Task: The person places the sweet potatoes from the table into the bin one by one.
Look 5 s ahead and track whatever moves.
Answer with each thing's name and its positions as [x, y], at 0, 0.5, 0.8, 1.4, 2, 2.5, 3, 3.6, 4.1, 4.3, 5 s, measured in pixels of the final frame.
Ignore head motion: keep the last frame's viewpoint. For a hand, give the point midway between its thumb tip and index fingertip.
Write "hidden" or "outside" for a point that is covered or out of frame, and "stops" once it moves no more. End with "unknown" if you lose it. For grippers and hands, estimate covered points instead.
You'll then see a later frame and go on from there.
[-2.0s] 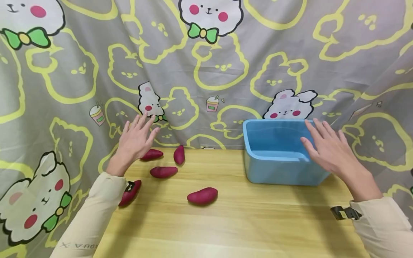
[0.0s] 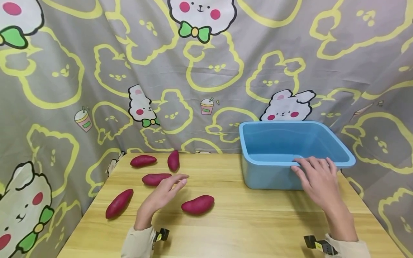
plump purple sweet potato: [198, 205] [198, 205] [201, 204] [202, 203] [200, 201] [200, 195] [199, 189] [197, 182] [195, 176] [196, 174] [197, 165]
left hand: [187, 180] [201, 190] [208, 198] [209, 202] [208, 201] [206, 192] [205, 187] [201, 177] [199, 171] [199, 170] [202, 162]

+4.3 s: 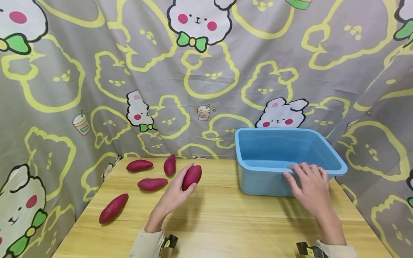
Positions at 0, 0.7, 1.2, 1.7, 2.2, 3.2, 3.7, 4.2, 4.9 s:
plump purple sweet potato: [191, 178] [193, 169] [199, 166] [204, 163] [209, 161] [223, 155] [229, 155] [235, 154] [244, 153]
left hand: [195, 174] [198, 166] [203, 162] [209, 160] [215, 158] [228, 155] [232, 155] [238, 153] [246, 154]

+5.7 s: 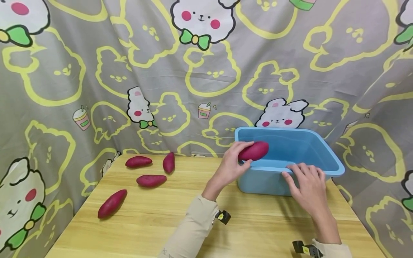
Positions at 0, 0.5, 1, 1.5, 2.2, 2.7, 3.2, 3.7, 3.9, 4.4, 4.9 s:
left hand: [255, 153] [256, 155] [252, 157] [238, 160] [214, 163] [200, 159] [187, 155] [177, 156] [173, 157] [165, 162] [162, 168]

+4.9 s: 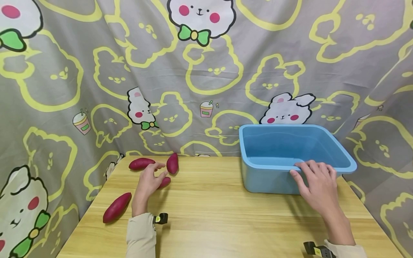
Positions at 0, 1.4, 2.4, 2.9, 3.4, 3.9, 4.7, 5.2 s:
slender purple sweet potato: [159, 182] [156, 181] [155, 182] [155, 179] [156, 178] [158, 175] [165, 172] [170, 173]
left hand: [165, 170] [163, 182] [162, 180] [162, 176] [162, 172] [164, 169] [170, 163] [174, 161]

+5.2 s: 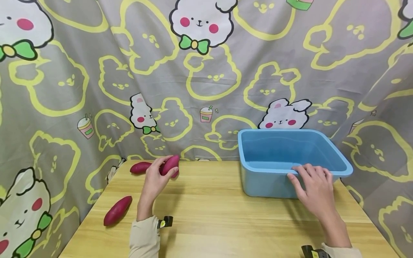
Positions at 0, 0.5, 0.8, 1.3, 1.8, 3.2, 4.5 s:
slender purple sweet potato: [169, 166] [172, 163] [174, 163] [182, 159] [189, 157] [207, 152] [227, 154]
left hand: [174, 163] [177, 162] [180, 161] [188, 157] [196, 155] [215, 150] [235, 152]

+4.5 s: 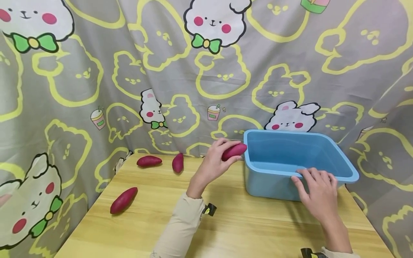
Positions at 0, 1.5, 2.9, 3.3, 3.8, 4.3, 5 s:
slender purple sweet potato: [234, 152] [257, 154] [270, 160] [266, 162] [261, 163] [256, 165] [256, 165]
left hand: [241, 151] [263, 153] [275, 162] [273, 164] [264, 163] [250, 167] [229, 173]

